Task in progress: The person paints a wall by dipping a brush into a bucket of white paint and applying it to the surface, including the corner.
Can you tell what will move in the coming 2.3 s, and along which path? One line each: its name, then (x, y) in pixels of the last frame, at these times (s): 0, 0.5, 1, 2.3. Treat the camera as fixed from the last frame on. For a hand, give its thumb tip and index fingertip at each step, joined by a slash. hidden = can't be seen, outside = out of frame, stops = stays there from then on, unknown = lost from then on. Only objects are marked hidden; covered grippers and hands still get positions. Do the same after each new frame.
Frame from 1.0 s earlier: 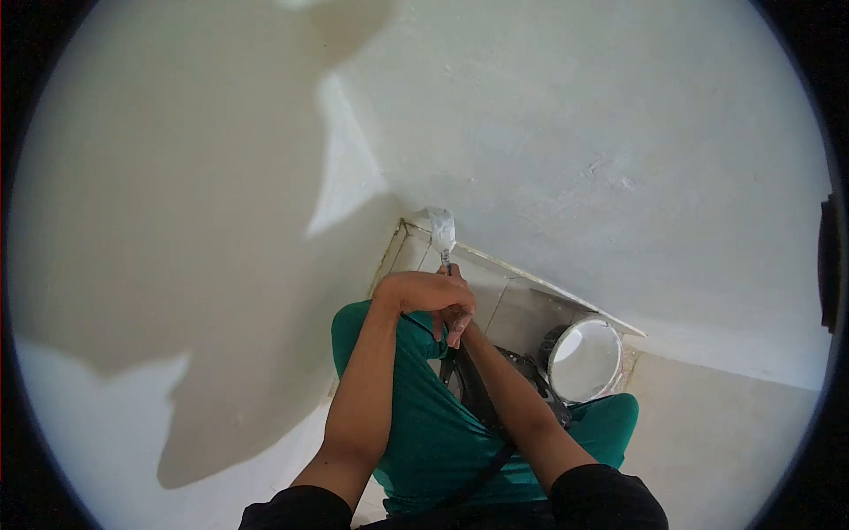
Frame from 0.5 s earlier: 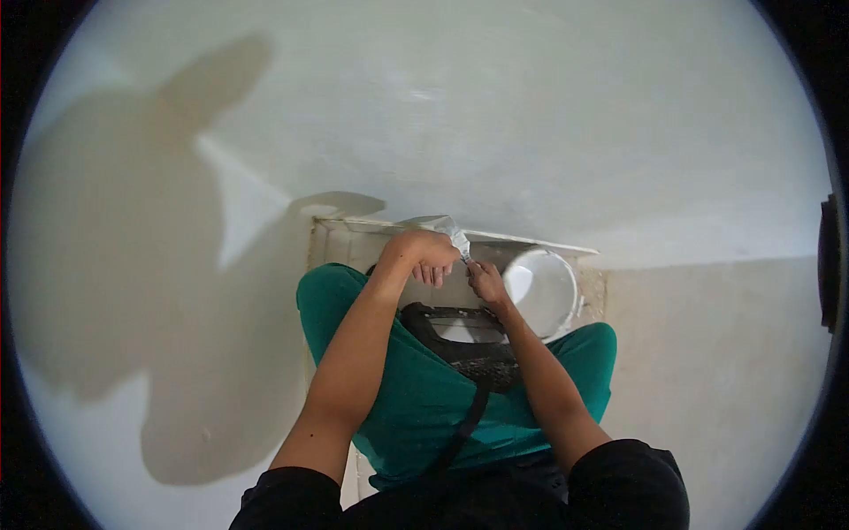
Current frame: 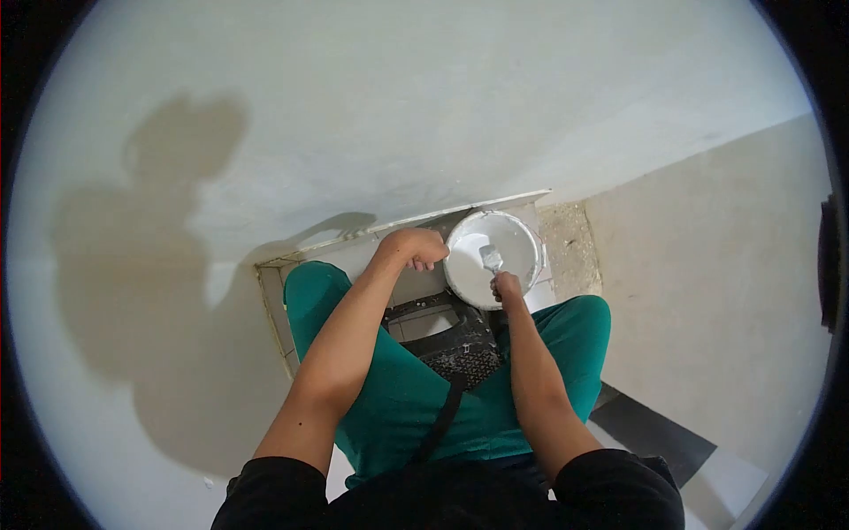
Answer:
paint brush coated in white paint: (492, 261) (477, 254) (480, 245) (459, 244)
left hand: (441, 255)/(430, 265) (467, 257)/(457, 263) (478, 256)/(469, 261) (428, 253)/(421, 268)
right hand: (497, 272)/(491, 280) (481, 267)/(482, 273) (483, 256)/(486, 263) (468, 264)/(467, 271)

